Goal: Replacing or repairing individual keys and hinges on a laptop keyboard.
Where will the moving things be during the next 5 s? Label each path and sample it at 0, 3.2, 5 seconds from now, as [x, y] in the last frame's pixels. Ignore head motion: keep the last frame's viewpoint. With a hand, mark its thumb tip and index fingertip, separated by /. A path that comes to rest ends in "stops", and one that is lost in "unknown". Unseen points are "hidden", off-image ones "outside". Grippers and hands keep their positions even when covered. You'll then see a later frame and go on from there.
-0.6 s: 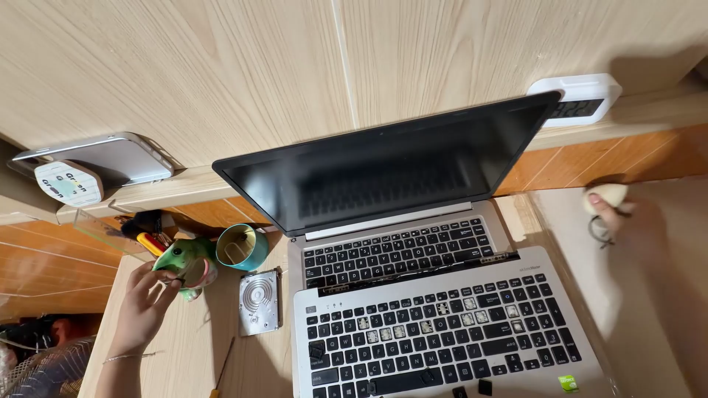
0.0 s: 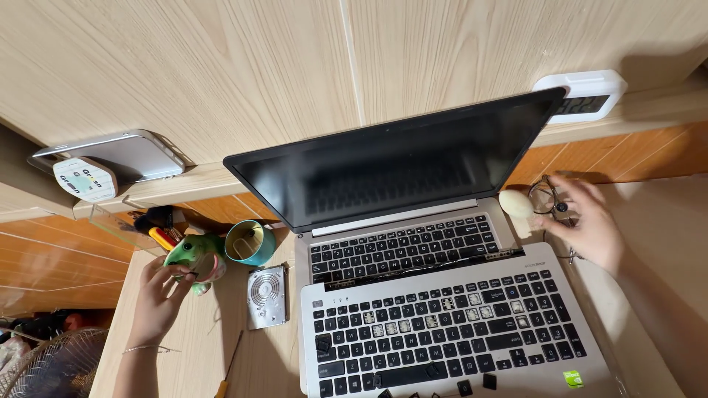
round wire-frame eyeglasses: [556, 216] [571, 227] [571, 227]
electric fan with wire grille: [61, 367] [37, 380] [47, 369]
left hand: [191, 278]/[187, 272] [100, 328]/[93, 332] [113, 323]/[105, 329]

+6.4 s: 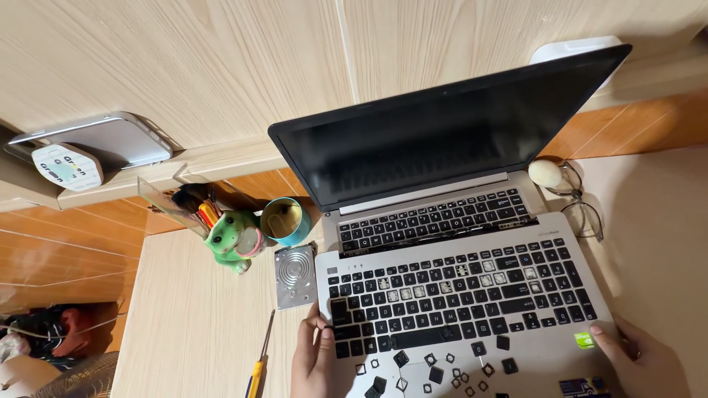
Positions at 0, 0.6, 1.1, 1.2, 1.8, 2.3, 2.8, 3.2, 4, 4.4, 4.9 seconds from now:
small black keycap: hidden hidden [480, 358] [481, 361] [514, 320] [537, 292] [535, 295] [532, 295] [527, 294] stops
left hand: [324, 328]/[328, 329] [456, 361]/[463, 350] [464, 363]/[468, 345] [471, 367]/[475, 351] [522, 287]/[522, 284] [528, 293]/[525, 290] [527, 291]/[526, 291] [515, 288]/[515, 286] [521, 286]/[514, 283] [515, 285]/[520, 284] [519, 282]/[525, 277]
right hand: [598, 333]/[605, 320] [497, 362]/[488, 360] [491, 363]/[489, 360] [492, 369]/[489, 364] [574, 306]/[571, 290] [548, 307]/[540, 294] [545, 308]/[539, 291] [546, 305]/[541, 289] [547, 318]/[535, 299] [538, 298]/[534, 283] [528, 299]/[528, 287]

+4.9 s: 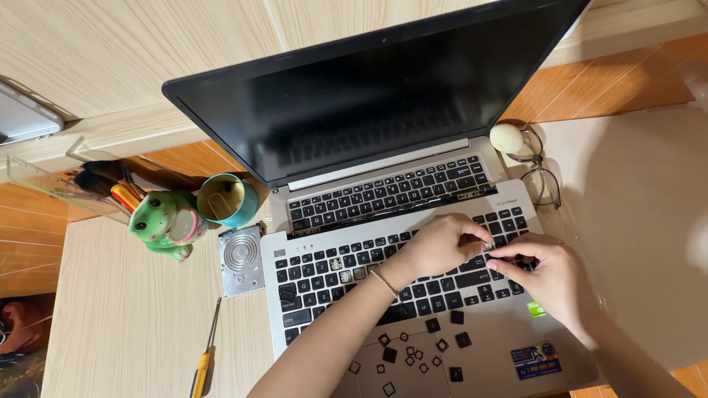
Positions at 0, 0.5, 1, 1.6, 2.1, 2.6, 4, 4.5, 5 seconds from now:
small black keycap: [488, 255] [489, 253] [489, 254] [490, 256] [486, 253] [482, 251] hidden [455, 295] [438, 297]
left hand: [483, 247]/[489, 242] [482, 247]/[488, 241] [482, 249]/[488, 244] [484, 252]/[490, 245] [483, 252]/[489, 246] [471, 256]/[479, 248] [356, 355]/[366, 347] [453, 325]/[445, 306] [430, 305]/[430, 295]
right hand: [492, 263]/[492, 252] [502, 267]/[493, 252] [504, 268]/[497, 255] [503, 270]/[495, 261] [523, 281]/[496, 261] [495, 267]/[487, 257] [500, 251]/[492, 242] [470, 293]/[469, 281] [450, 304]/[452, 289]

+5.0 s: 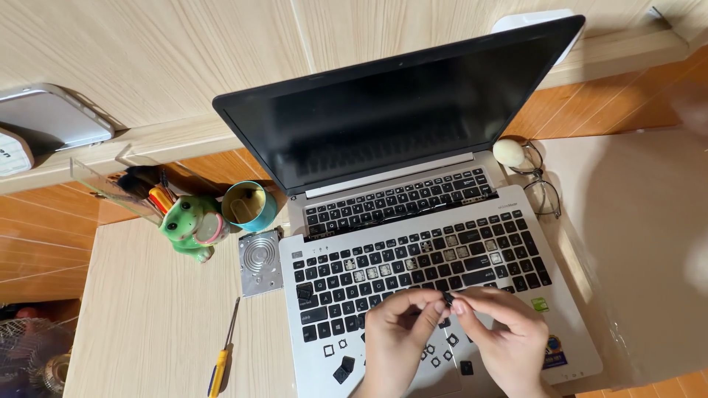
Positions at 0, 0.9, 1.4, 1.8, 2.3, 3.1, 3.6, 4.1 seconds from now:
small black keycap: [448, 298] [481, 274] [496, 262] [495, 263] [496, 260] stops
left hand: [441, 306]/[441, 296] [415, 311]/[414, 306] [405, 310]/[404, 305] [401, 310]/[400, 303] [399, 314]/[400, 305] [383, 319]/[384, 311] [395, 319]/[396, 311] [436, 324]/[437, 318]
right hand: [459, 305]/[462, 291] [535, 269]/[537, 258] [512, 275]/[502, 263] [517, 285]/[503, 263] [518, 289]/[498, 274] [504, 259]/[495, 249] [501, 258]/[498, 251] [503, 263]/[493, 249]

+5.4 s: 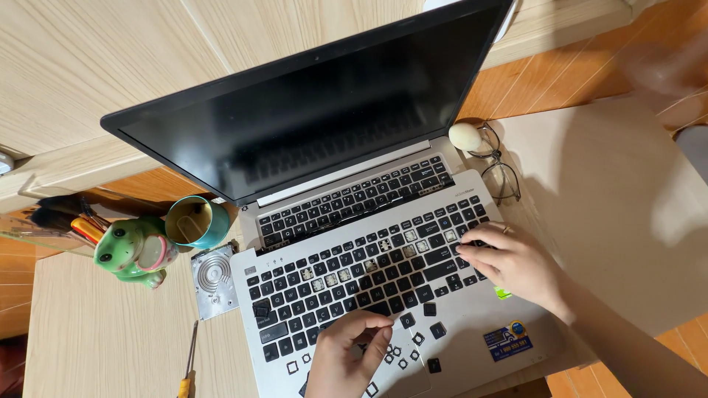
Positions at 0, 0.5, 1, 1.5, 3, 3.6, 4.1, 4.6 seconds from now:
left hand: [388, 332]/[389, 325] [384, 336]/[386, 327] [381, 335]/[383, 326] [376, 340]/[378, 332] [354, 338]/[354, 329] [338, 341]/[339, 332] [302, 347]/[303, 340] [292, 346]/[278, 329]
right hand: [466, 262]/[461, 255] [485, 262]/[462, 246] [460, 251]/[457, 245] [478, 254]/[455, 248] [491, 264]/[481, 229] [481, 261]/[465, 232] [515, 249]/[507, 223] [526, 257]/[532, 229]

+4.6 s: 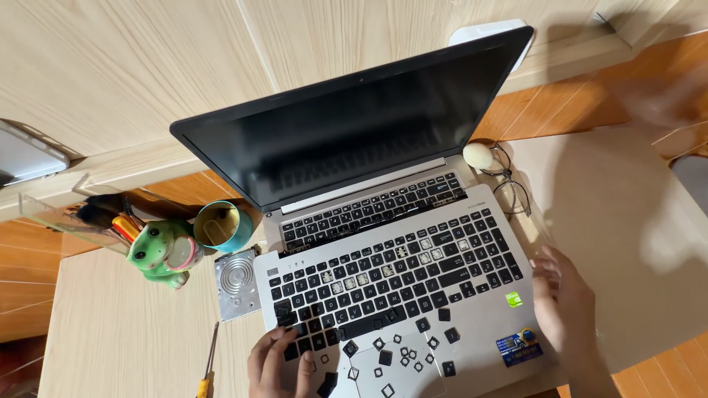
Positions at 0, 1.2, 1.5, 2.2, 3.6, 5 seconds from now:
left hand: [306, 353]/[293, 335] [318, 346]/[275, 323] [316, 347]/[274, 328] [310, 349]/[275, 328] [310, 356]/[278, 330] [309, 359]/[281, 333]
right hand: [539, 274]/[545, 247] [502, 263]/[533, 233] [507, 270]/[513, 242] [471, 290]/[470, 256] [505, 284]/[482, 271] [477, 269]/[472, 264]

